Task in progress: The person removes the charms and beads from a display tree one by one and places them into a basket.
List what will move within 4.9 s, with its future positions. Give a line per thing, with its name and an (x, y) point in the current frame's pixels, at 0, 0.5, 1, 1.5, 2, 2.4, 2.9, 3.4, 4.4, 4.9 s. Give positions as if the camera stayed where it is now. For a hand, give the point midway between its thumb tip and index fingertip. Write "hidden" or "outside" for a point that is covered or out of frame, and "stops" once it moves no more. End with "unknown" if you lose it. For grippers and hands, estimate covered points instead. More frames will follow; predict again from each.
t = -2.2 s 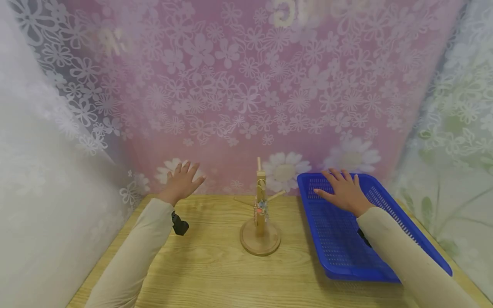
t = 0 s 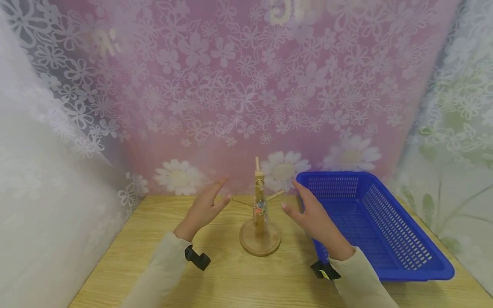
left hand: (236, 185) (243, 188) (245, 189) (248, 196) stops
right hand: (292, 191) (283, 203) (279, 212) (277, 217) (277, 217) (275, 216) (274, 217) (272, 217) (272, 213) (274, 209)

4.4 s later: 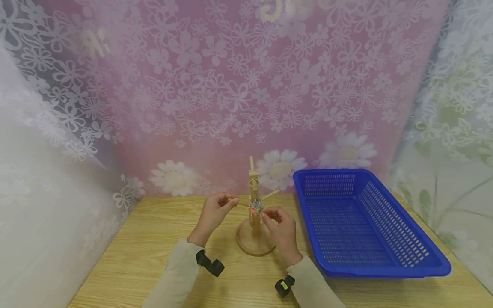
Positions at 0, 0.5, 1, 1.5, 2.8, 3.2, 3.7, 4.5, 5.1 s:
clear bead bracelet: (261, 210) (261, 210) (265, 208) (269, 204) (283, 198) (291, 190) (303, 188) (307, 192) (321, 184)
right hand: (268, 213) (269, 209) (273, 204) (275, 199) (289, 196) (297, 189) (311, 187) (319, 188) (331, 180)

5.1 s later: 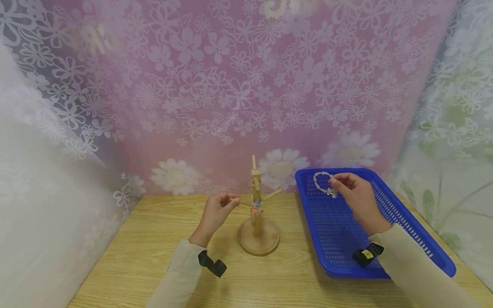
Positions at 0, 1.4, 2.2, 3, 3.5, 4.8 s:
clear bead bracelet: (324, 184) (338, 203) (336, 218) (323, 226) stops
right hand: (334, 180) (344, 198) (342, 212) (342, 194) (330, 190) (284, 214)

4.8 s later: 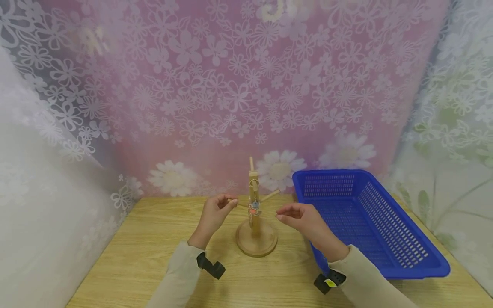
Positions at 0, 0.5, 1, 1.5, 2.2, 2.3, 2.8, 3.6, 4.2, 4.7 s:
right hand: (282, 214) (271, 220) (267, 218) (264, 215) (262, 212) (262, 212) (264, 214) (260, 215) (260, 212) (261, 209)

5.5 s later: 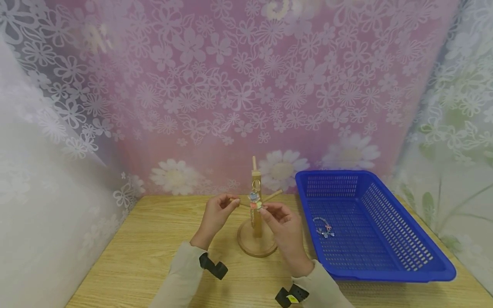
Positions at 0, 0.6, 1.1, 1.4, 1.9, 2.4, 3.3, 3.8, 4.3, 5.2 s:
colorful cartoon keychain charm: (254, 201) (256, 200) (258, 202) (260, 201) (263, 201) (273, 199) (313, 190) (323, 184) (331, 178) (337, 180)
left hand: (246, 199) (246, 199) (246, 199) (246, 199) (246, 200) (246, 200) (245, 202) (246, 206) (249, 209) (249, 211)
right hand: (267, 207) (270, 207) (272, 209) (274, 208) (276, 208) (286, 205) (325, 197) (335, 190) (344, 185) (349, 185)

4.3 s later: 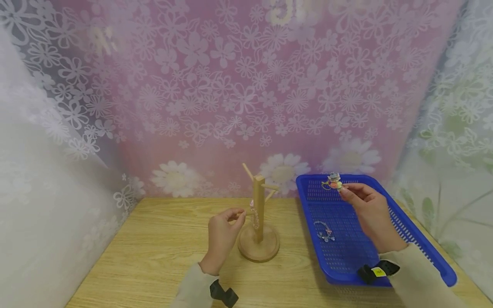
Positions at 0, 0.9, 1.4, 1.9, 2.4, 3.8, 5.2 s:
colorful cartoon keychain charm: (334, 181) (338, 184) (340, 193) (340, 201) (336, 214) (329, 236) (329, 236)
left hand: (251, 212) (251, 214) (241, 197) (236, 183) (241, 169) (245, 172) (242, 179)
right hand: (346, 188) (350, 188) (353, 195) (353, 201) (347, 207) (338, 204) (288, 216)

